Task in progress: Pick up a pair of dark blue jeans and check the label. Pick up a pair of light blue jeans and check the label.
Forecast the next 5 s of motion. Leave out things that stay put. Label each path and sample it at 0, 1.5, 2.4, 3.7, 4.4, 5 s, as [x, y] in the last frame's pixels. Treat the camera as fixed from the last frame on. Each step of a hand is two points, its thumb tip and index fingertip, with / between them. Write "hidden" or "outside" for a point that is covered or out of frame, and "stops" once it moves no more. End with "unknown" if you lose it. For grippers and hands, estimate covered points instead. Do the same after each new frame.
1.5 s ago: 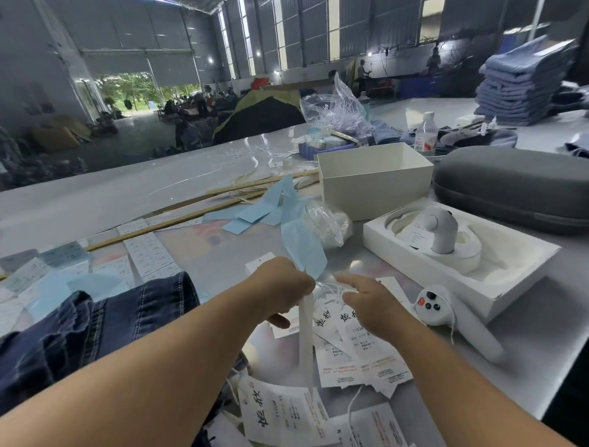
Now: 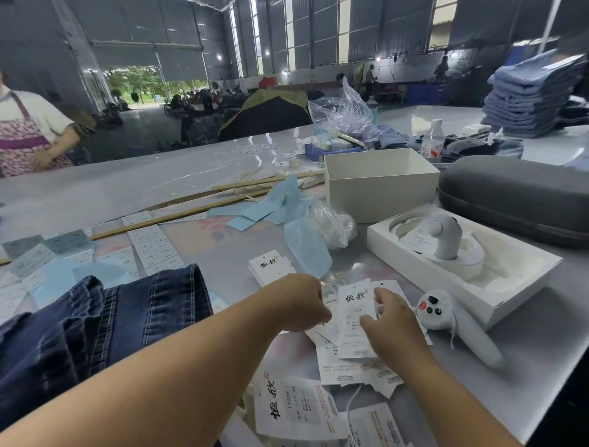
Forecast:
dark navy jeans: [97, 327] [97, 327] outside outside hidden outside
left hand: [324, 312]/[313, 314] [219, 257]/[224, 256] [35, 314]/[4, 325] outside unknown
right hand: [366, 317]/[371, 290] [223, 338]/[227, 332] outside/[49, 429] outside outside outside

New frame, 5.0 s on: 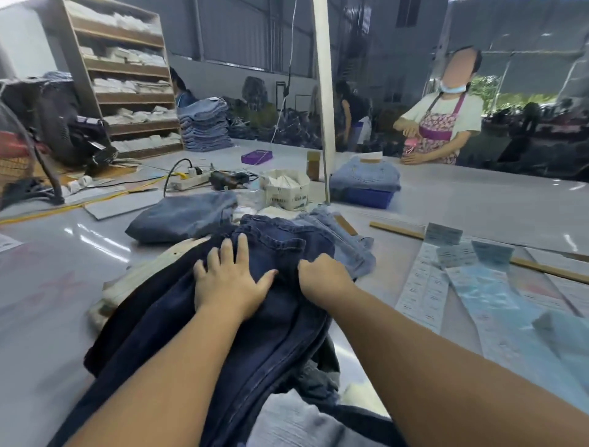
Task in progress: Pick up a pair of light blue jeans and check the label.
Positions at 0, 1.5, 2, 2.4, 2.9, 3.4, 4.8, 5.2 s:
dark navy jeans: [258, 318] outside stops

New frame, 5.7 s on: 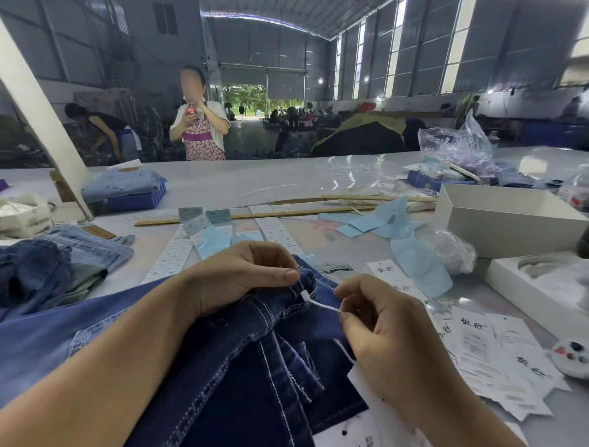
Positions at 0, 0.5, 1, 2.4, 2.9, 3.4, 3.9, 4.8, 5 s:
dark blue jeans with white stitching: [225, 364] [184, 307] [184, 307] [184, 307] [184, 307] [184, 307] [201, 365] [163, 335] [156, 335]
white paper hang tag: [377, 406] [441, 398] [494, 357] [476, 358] [481, 356] [481, 356] hidden hidden hidden
left hand: [301, 278]/[299, 278] [346, 287]/[338, 288] [445, 283]/[439, 290] [438, 284]/[435, 287] [447, 276]/[450, 282] [441, 249]/[444, 254] [267, 270]/[255, 266] [172, 235]/[174, 218] [154, 240]/[165, 223]
right hand: [344, 314]/[328, 306] [393, 292]/[385, 280] [456, 292]/[448, 272] [479, 303]/[469, 298] [456, 300]/[454, 310] [458, 290]/[448, 279] [300, 270]/[309, 275] [220, 254]/[244, 222] [220, 264]/[238, 218]

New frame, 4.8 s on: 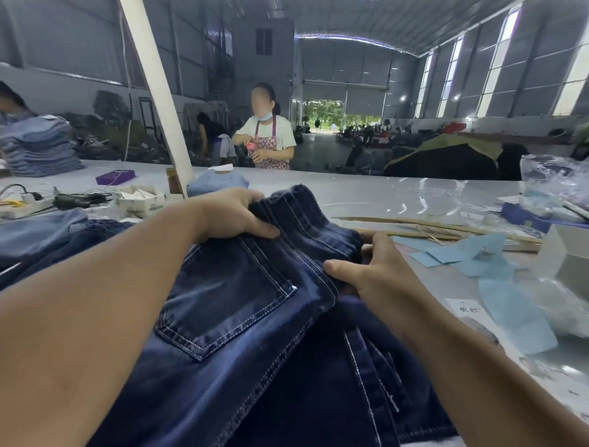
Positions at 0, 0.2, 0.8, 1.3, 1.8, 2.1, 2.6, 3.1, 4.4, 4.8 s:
dark blue jeans with white stitching: [235, 323] [229, 321] [257, 362] [250, 332] [227, 323] [227, 335] [192, 310] [146, 290] [117, 289] [111, 285]
left hand: [277, 238]/[277, 223] [268, 240]/[272, 226] [310, 319]/[315, 293] [279, 256]/[295, 240] [265, 249]/[276, 241] [281, 270]/[280, 246] [205, 186]/[184, 168] [106, 253]/[120, 231] [94, 255]/[61, 235] [103, 276]/[93, 272]
right hand: [322, 263]/[342, 237] [321, 271]/[337, 232] [350, 351]/[365, 286] [355, 314]/[364, 207] [333, 245]/[338, 200] [305, 235]/[315, 202] [172, 221]/[177, 216] [150, 220]/[139, 207] [124, 248]/[165, 226] [130, 262]/[152, 261]

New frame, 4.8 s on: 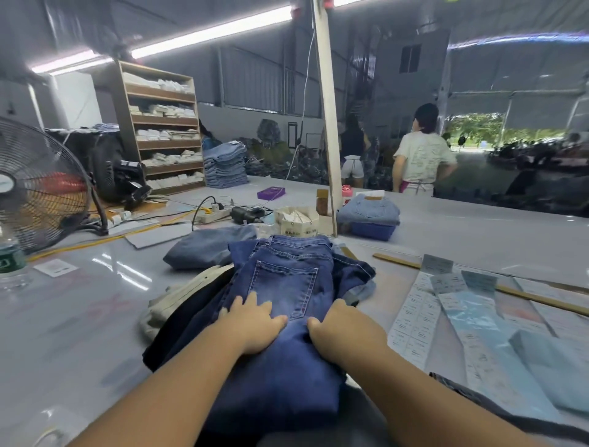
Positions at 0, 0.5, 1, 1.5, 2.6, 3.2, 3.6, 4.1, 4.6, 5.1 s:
dark blue jeans with white stitching: [281, 323] [263, 335] [262, 324] [263, 329] outside stops
light blue jeans: hidden hidden hidden outside outside outside outside outside [507, 436] [507, 436]
left hand: [282, 320]/[269, 306] [284, 400]/[289, 353] [249, 386]/[261, 359] [268, 388]/[279, 375] unknown
right hand: [313, 314]/[331, 315] [296, 386]/[291, 380] [276, 409]/[269, 378] [301, 411]/[311, 382] unknown

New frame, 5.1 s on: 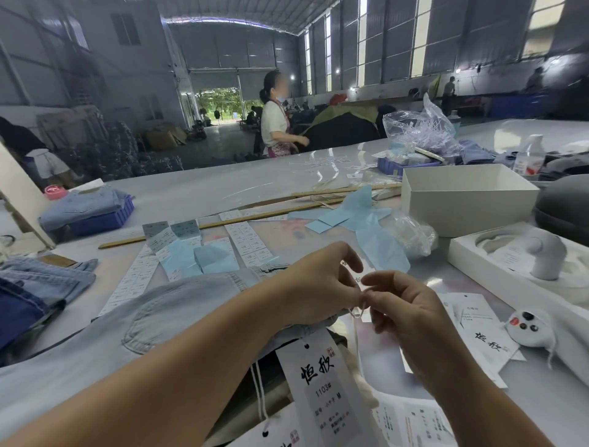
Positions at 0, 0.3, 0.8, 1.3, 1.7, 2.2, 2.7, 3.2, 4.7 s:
light blue jeans: [156, 323] [156, 323] [156, 323] [156, 323] [156, 323] [156, 323] [156, 323] [156, 323] [208, 348]
white paper hang tag: [369, 365] [369, 365] [369, 365] [369, 365] [369, 365] [391, 367] [385, 310] [432, 332] hidden
left hand: [370, 295]/[365, 273] [359, 296]/[358, 277] [349, 281]/[358, 272] [366, 309]/[372, 298] [361, 331]/[367, 321] [367, 342]/[366, 334] [385, 269]/[386, 264] [386, 305]/[385, 288] [229, 296]/[202, 279]
right hand: [363, 297]/[357, 284] [363, 296]/[359, 292] [389, 297]/[382, 298] [413, 292]/[405, 297] [438, 278]/[430, 277] [394, 314]/[392, 314] [388, 306]/[387, 322] [442, 317]/[452, 316] [276, 295]/[274, 271]

